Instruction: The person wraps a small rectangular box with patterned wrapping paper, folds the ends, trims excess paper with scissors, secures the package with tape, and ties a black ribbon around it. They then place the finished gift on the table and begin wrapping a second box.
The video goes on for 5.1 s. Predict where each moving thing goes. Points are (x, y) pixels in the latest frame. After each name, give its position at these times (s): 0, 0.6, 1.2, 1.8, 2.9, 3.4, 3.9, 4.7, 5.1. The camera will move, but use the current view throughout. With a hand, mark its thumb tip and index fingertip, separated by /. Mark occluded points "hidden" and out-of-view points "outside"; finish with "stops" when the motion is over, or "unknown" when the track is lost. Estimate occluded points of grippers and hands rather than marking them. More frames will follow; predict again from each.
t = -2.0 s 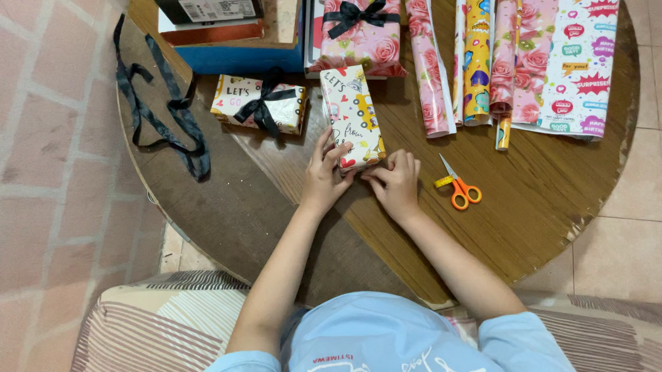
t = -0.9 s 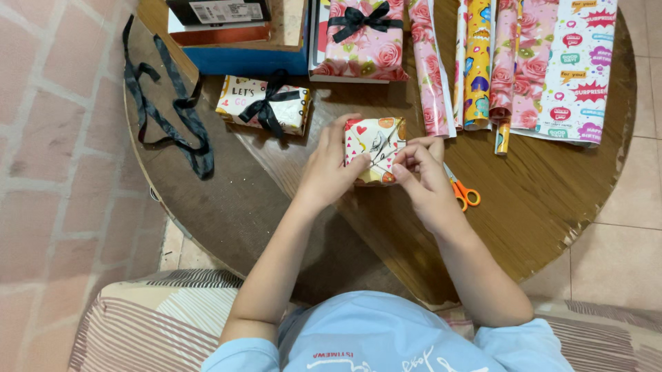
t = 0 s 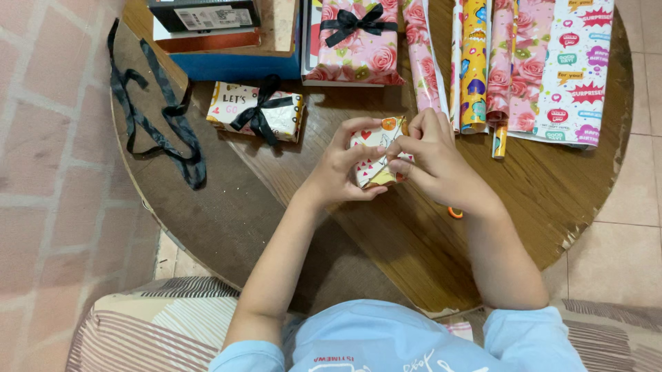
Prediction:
box wrapped in white cartoon-print paper with a yellow bear: (379, 153) (374, 154) (372, 155) (373, 155) (377, 154) (378, 154) (352, 158) (355, 190) (363, 193)
left hand: (383, 190)/(382, 152) (383, 190)/(377, 153) (384, 190)/(374, 152) (383, 189)/(377, 151) (383, 187)/(366, 149) (382, 187)/(368, 152) (334, 151)/(318, 133) (327, 150)/(328, 140) (338, 153)/(332, 137)
right hand: (392, 169)/(395, 159) (385, 165)/(386, 155) (385, 166)/(391, 156) (383, 165)/(396, 158) (376, 160)/(388, 115) (377, 172)/(389, 113) (375, 193)/(379, 145) (378, 209)/(375, 182) (383, 212)/(385, 172)

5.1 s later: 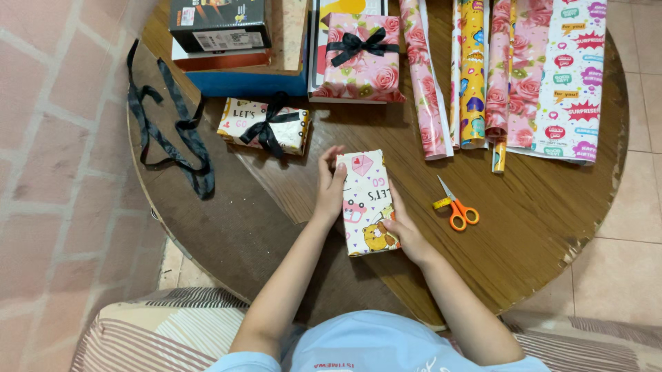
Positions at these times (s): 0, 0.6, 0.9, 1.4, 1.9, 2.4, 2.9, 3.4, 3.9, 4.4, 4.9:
box wrapped in white cartoon-print paper with a yellow bear: (366, 203) (365, 205) (367, 191) (348, 169) (360, 170) (360, 170) (360, 170) (360, 170) (360, 170) (366, 178) (369, 209)
black satin ribbon: (186, 126) (186, 126) (186, 126) (186, 126) (185, 125) (215, 163) (271, 194) (335, 185) (349, 181) (359, 183) (358, 216)
left hand: (342, 164)/(337, 149) (360, 220)/(334, 184) (357, 204)/(341, 167) (322, 181)/(322, 162) (231, 180)/(212, 168) (283, 194)/(275, 188) (284, 195)/(275, 181) (301, 187)/(289, 192) (307, 171)/(297, 176) (343, 186)/(341, 170) (319, 202)/(324, 181)
right hand: (387, 221)/(388, 183) (378, 219)/(388, 176) (380, 207)/(389, 164) (360, 181)/(381, 139) (309, 205)/(305, 161) (287, 178)/(272, 149) (324, 186)/(328, 173) (433, 162)/(440, 171) (439, 181)/(450, 190) (394, 195)/(393, 176) (435, 213)/(425, 193)

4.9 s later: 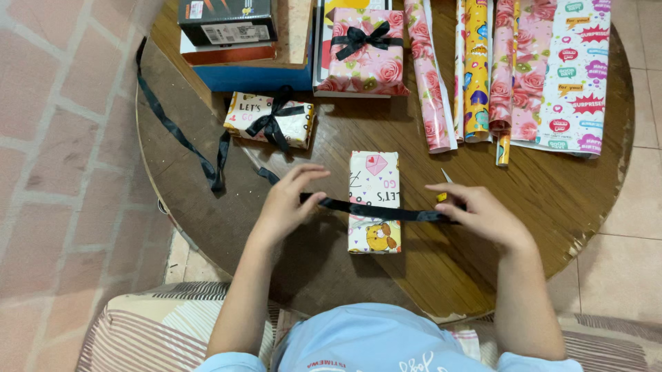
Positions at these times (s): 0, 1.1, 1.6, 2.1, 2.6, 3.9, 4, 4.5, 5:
box wrapped in white cartoon-print paper with a yellow bear: (374, 203) (374, 203) (377, 193) (379, 164) (379, 164) (379, 164) (379, 164) (379, 164) (380, 171)
black satin ribbon: (362, 210) (355, 151) (344, 153) (350, 153) (344, 153) (347, 165) (347, 165) (384, 161) (393, 163)
left hand: (323, 196)/(328, 175) (321, 165)/(321, 152) (350, 195)/(350, 179) (343, 162)/(341, 146) (311, 160)/(304, 162) (324, 154)/(316, 166) (334, 155)/(324, 165) (383, 156)/(384, 153) (386, 197)/(378, 152)
right hand: (440, 208)/(430, 188) (417, 171)/(424, 158) (388, 205)/(395, 177) (412, 154)/(412, 138) (420, 161)/(422, 149) (458, 155)/(446, 141) (446, 162)/(434, 147) (397, 179)/(391, 169) (422, 169)/(409, 151)

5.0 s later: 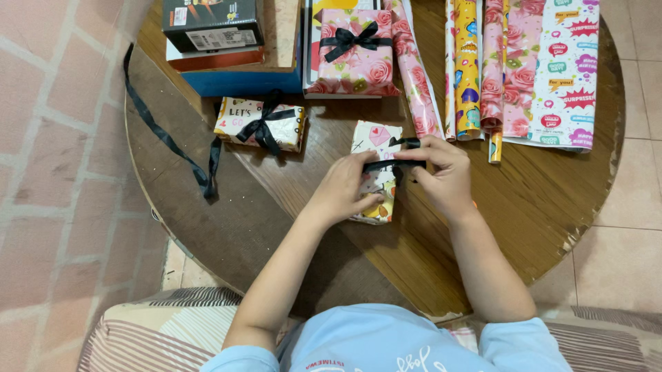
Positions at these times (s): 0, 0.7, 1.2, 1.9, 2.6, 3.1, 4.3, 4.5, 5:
box wrapped in white cartoon-print paper with a yellow bear: (372, 173) (365, 187) stops
black satin ribbon: (385, 164) (391, 173) (371, 173) (374, 175) (365, 169) (360, 175) (360, 180) stops
left hand: (380, 198)/(370, 154) (371, 173)/(387, 156) (361, 156)/(378, 166) (370, 171)/(377, 163) (351, 166)/(356, 168) (291, 166)/(295, 171) (282, 170)/(284, 187) (301, 171)/(302, 169) (352, 186)/(330, 174)
right hand: (414, 169)/(400, 151) (408, 181)/(398, 151) (402, 215)/(391, 211) (372, 187)/(368, 164) (398, 169)/(389, 154) (411, 167)/(418, 173) (415, 172)/(429, 185) (407, 187)/(413, 183) (383, 165)/(385, 156)

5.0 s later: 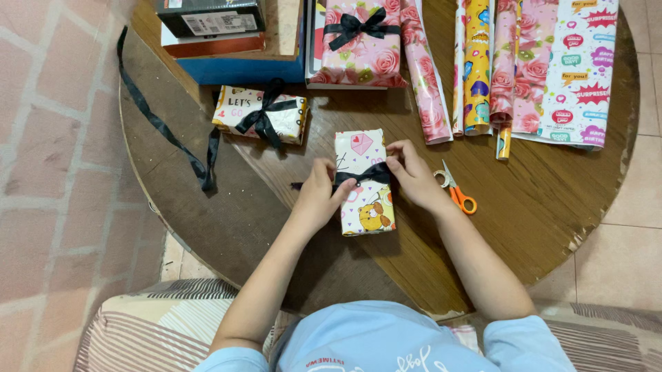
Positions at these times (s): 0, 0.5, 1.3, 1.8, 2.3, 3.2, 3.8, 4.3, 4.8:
box wrapped in white cartoon-print paper with a yellow bear: (364, 183) (365, 181) (371, 193) stops
black satin ribbon: (363, 176) (369, 176) (379, 186) (378, 188) (380, 187) (377, 189) (370, 182) stops
left hand: (354, 179)/(332, 166) (342, 191)/(363, 178) (349, 201)/(370, 191) (350, 207)/(369, 190) (352, 205)/(369, 190) (353, 198)/(369, 187) (354, 191)/(342, 195) (373, 155)/(373, 172) (372, 168)/(362, 152)
right hand: (387, 158)/(388, 149) (394, 169)/(394, 163) (394, 180)/(391, 186) (394, 182)/(385, 181) (397, 185)/(400, 169) (386, 190)/(388, 194) (378, 185)/(370, 170) (375, 188)/(388, 169) (372, 190)/(393, 172)

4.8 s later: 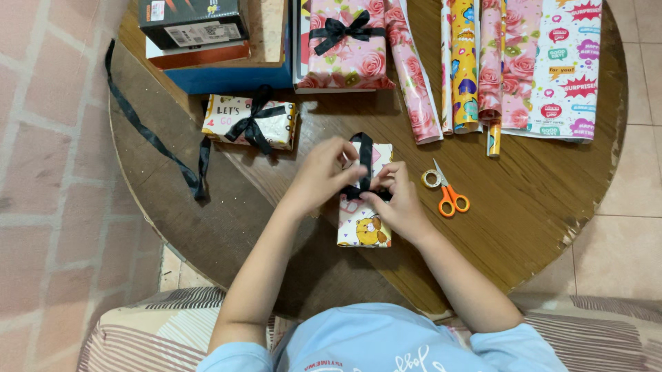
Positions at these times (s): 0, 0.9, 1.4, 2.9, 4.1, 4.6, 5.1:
box wrapped in white cartoon-print paper with a yellow bear: (365, 194) (365, 194) (365, 194) (365, 194) (365, 194) (368, 197) (351, 168)
left hand: (361, 172)/(351, 157) (359, 194)/(348, 173) (357, 191)/(361, 180) (340, 183)/(337, 181) (342, 196)/(327, 197) (360, 249)/(337, 195) (318, 203)/(302, 186)
right hand: (364, 194)/(383, 175) (373, 194)/(368, 182) (377, 192)/(379, 181) (403, 212)/(402, 209) (400, 201)/(399, 197) (401, 171)/(406, 144) (390, 167)/(397, 144)

